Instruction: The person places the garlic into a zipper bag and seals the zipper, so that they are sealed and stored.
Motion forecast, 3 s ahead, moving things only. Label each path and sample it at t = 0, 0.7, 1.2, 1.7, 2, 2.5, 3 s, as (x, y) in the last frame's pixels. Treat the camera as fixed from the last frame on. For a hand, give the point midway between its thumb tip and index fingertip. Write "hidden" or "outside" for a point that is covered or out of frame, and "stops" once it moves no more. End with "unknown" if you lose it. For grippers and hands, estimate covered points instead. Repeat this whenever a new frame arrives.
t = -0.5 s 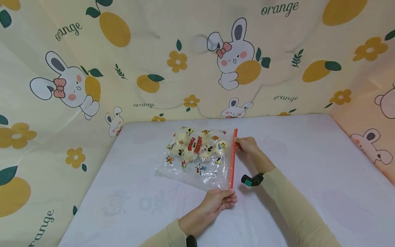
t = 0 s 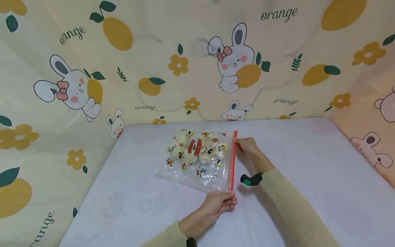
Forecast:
clear cartoon-printed zipper bag of garlic: (200, 159) (200, 159) (200, 159) (200, 159) (200, 159) (202, 161) (207, 164)
left hand: (240, 194) (239, 194) (239, 194) (239, 194) (239, 194) (241, 198) (251, 199)
right hand: (238, 142) (239, 141) (239, 139) (240, 137) (240, 137) (244, 135) (247, 136)

